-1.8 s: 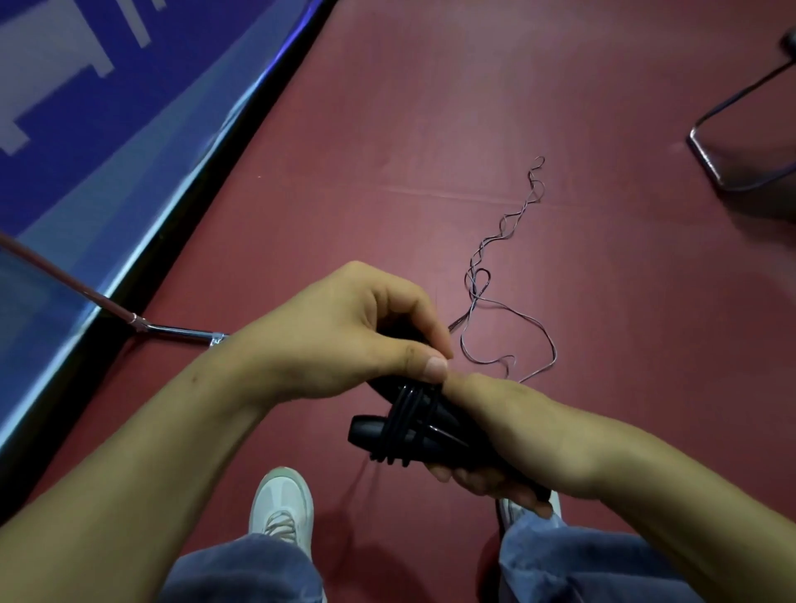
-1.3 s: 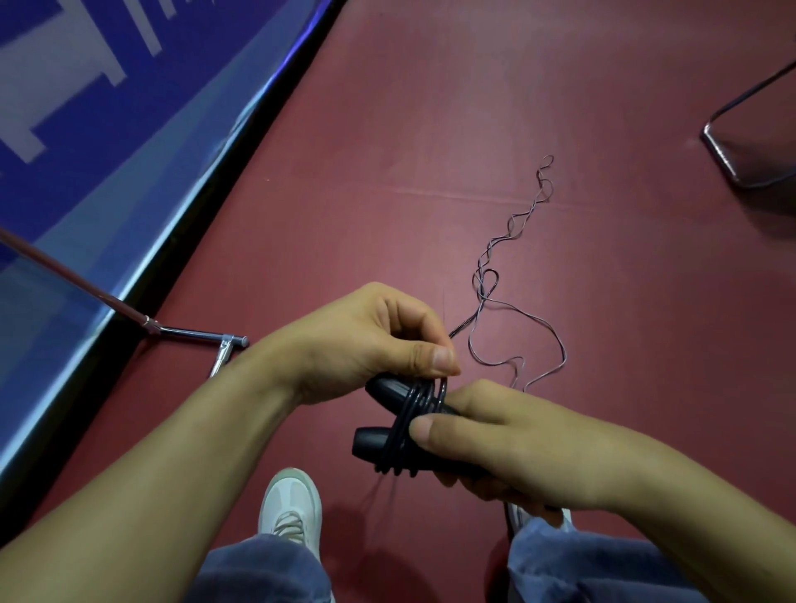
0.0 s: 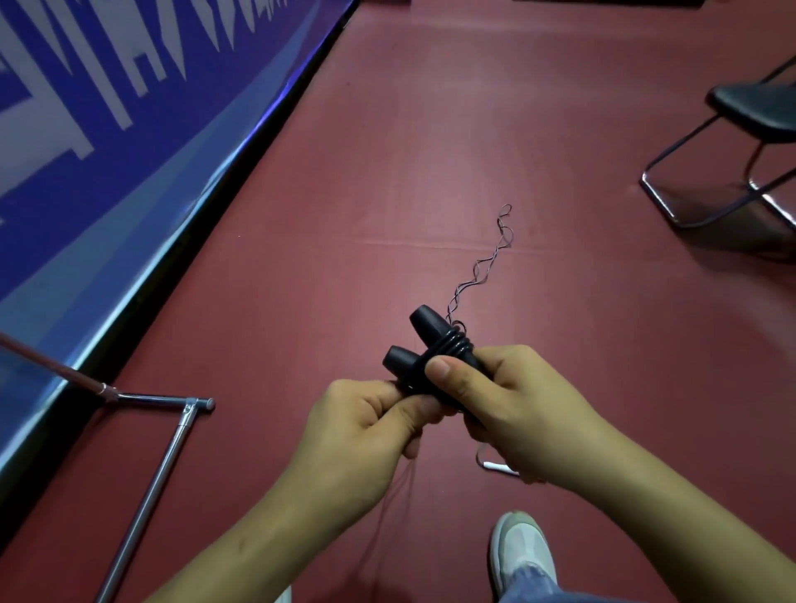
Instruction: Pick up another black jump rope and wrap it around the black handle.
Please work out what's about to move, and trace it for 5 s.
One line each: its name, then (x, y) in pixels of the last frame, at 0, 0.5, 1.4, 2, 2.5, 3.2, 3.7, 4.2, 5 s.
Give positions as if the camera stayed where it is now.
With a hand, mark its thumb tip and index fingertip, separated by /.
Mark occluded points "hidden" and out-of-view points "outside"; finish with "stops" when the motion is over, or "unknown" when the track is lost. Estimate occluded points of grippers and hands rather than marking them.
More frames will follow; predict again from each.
black jump rope with black handles: (445, 361) (440, 370) (414, 378) (424, 364) (425, 386) (424, 387) (425, 408) (382, 464) (381, 493)
left hand: (437, 391)/(439, 422) (425, 366)/(405, 355) (432, 375)/(394, 293) (401, 355)/(398, 308) (390, 385)/(413, 380) (389, 382)/(397, 312) (384, 426)/(381, 430) (375, 390)/(359, 413) (398, 423)/(385, 428)
right hand: (422, 361)/(450, 410) (446, 332)/(431, 427) (418, 326)/(416, 457) (413, 394)/(420, 402) (417, 414)/(435, 409) (409, 416)/(428, 426) (419, 432)/(461, 446) (366, 489)/(413, 482) (353, 554)/(430, 509)

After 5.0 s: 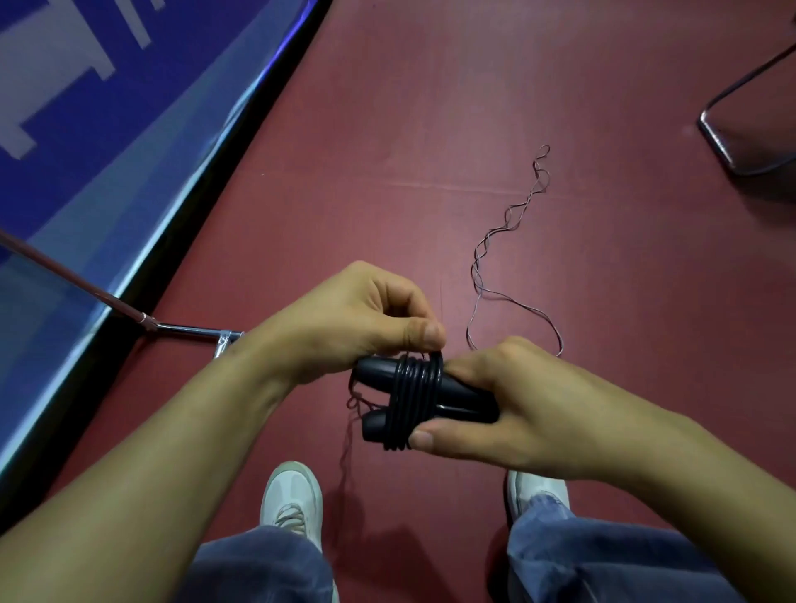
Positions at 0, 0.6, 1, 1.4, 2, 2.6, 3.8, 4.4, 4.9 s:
black jump rope with black handles: (433, 398) (509, 280) (501, 292) (492, 304) (507, 281) (505, 278) (484, 322) (491, 323) (512, 340)
left hand: (449, 336)/(434, 341) (493, 336)/(469, 365) (514, 339)/(460, 222) (477, 329)/(460, 222) (444, 296)/(448, 308) (523, 321)/(423, 346) (505, 335)/(490, 266) (500, 331)/(493, 265) (512, 334)/(504, 264)
right hand: (410, 445)/(479, 416) (488, 304)/(515, 326) (485, 294)/(511, 348) (498, 265)/(500, 349) (529, 227)/(517, 329) (509, 235)/(510, 330) (479, 287)/(495, 361) (493, 270)/(499, 378) (500, 287)/(515, 387)

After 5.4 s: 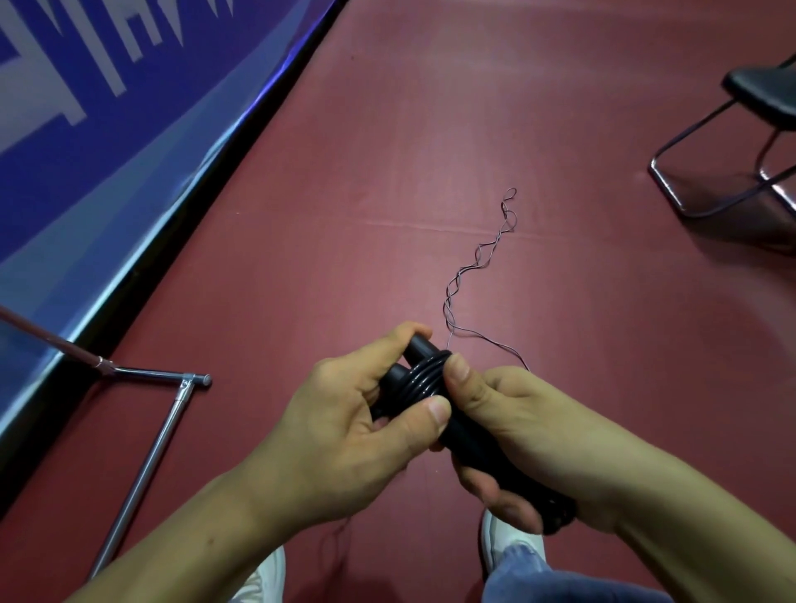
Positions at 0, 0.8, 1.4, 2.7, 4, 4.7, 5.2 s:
black jump rope with black handles: (455, 420) (443, 370) (442, 367) (460, 325) (375, 433) (425, 378) (424, 400)
left hand: (448, 406)/(450, 345) (424, 388)/(429, 380) (422, 371)/(392, 439) (392, 377)/(383, 416) (409, 409)/(375, 388) (439, 478)/(425, 320) (447, 432)/(443, 341)
right hand: (438, 354)/(438, 462) (456, 325)/(468, 399) (448, 328)/(462, 400) (459, 350)/(446, 324) (362, 467)/(391, 443) (405, 410)/(428, 419) (414, 360)/(434, 419)

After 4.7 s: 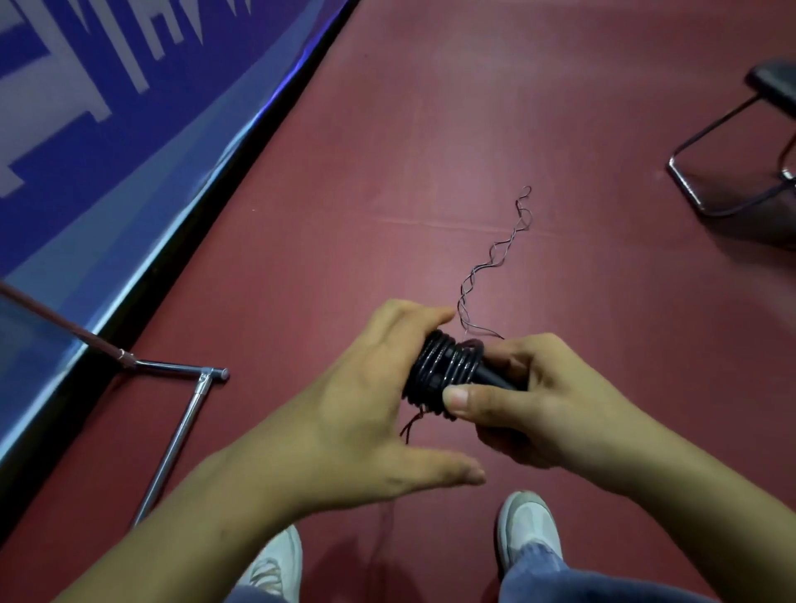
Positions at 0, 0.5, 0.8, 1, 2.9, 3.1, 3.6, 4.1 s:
black jump rope with black handles: (463, 370) (462, 392) (465, 394) (464, 401) (481, 387) (482, 373) (480, 341) (463, 351)
left hand: (480, 469)/(462, 313) (486, 424)/(482, 334) (486, 427)/(472, 316) (511, 472)/(456, 322) (498, 451)/(509, 398) (507, 415)/(494, 406) (477, 363)/(481, 424) (449, 377)/(456, 424)
right hand: (445, 401)/(464, 411) (452, 352)/(473, 411) (455, 356)/(474, 417) (451, 362)/(474, 422) (480, 383)/(512, 415) (471, 353)/(516, 396) (493, 357)/(498, 352) (467, 371)/(488, 366)

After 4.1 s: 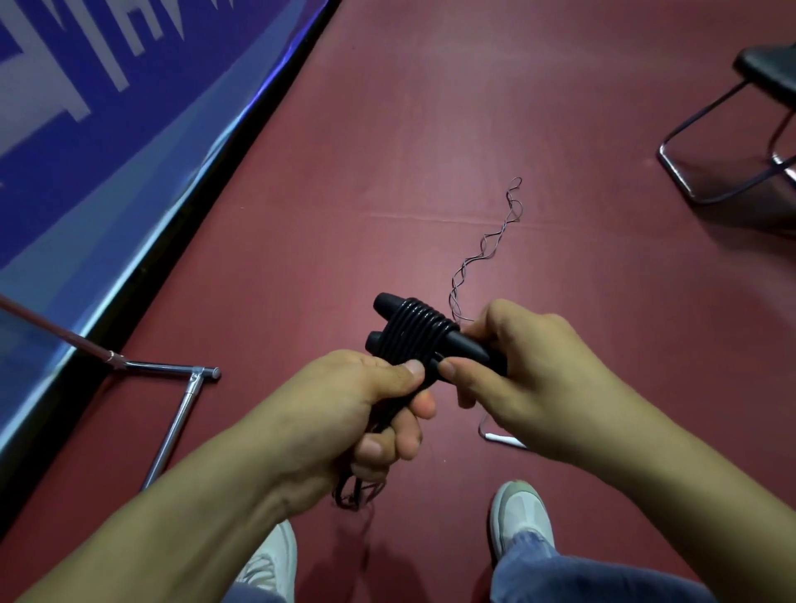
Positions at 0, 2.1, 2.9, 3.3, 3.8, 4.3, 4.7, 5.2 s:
black jump rope with black handles: (435, 342) (442, 342) (426, 430) (422, 468) (425, 367) (443, 345) (441, 342) (434, 351)
left hand: (422, 368)/(428, 414) (449, 374)/(448, 396) (427, 409)/(382, 455) (426, 477)/(380, 467) (397, 393)/(418, 328) (418, 340)/(415, 359) (432, 309)/(440, 298) (419, 312)/(428, 326)
right hand: (440, 362)/(461, 356) (458, 325)/(458, 325) (445, 455)/(425, 294) (421, 484)/(436, 463) (397, 410)/(410, 378) (430, 335)/(421, 353) (435, 306)/(402, 339) (418, 299)/(380, 333)

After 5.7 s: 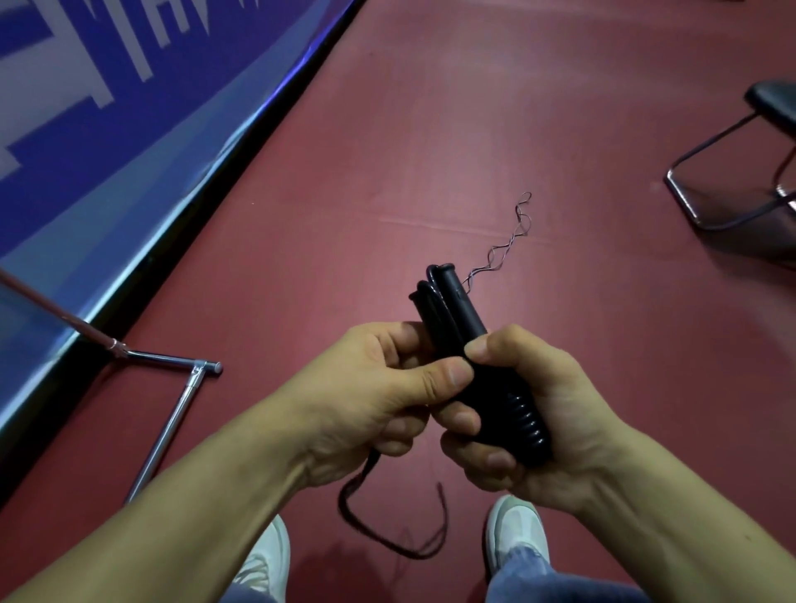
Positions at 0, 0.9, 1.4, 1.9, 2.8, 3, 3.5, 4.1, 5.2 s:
black jump rope with black handles: (483, 373) (475, 387) (439, 365) (445, 352) (441, 348) (445, 345) (447, 338) (452, 320) (457, 345)
left hand: (464, 369)/(472, 361) (439, 384)/(478, 315) (413, 355)/(439, 328) (420, 334)/(442, 303) (420, 327)/(423, 313) (424, 326)/(435, 312) (424, 331)/(435, 294) (420, 318)/(403, 328) (434, 321)/(472, 288)
right hand: (470, 356)/(431, 371) (456, 360)/(419, 395) (433, 340)/(403, 361) (440, 297)/(411, 376) (414, 363)/(407, 364) (408, 348)/(413, 370) (447, 344)/(406, 374) (434, 332)/(419, 338) (474, 289)/(418, 372)

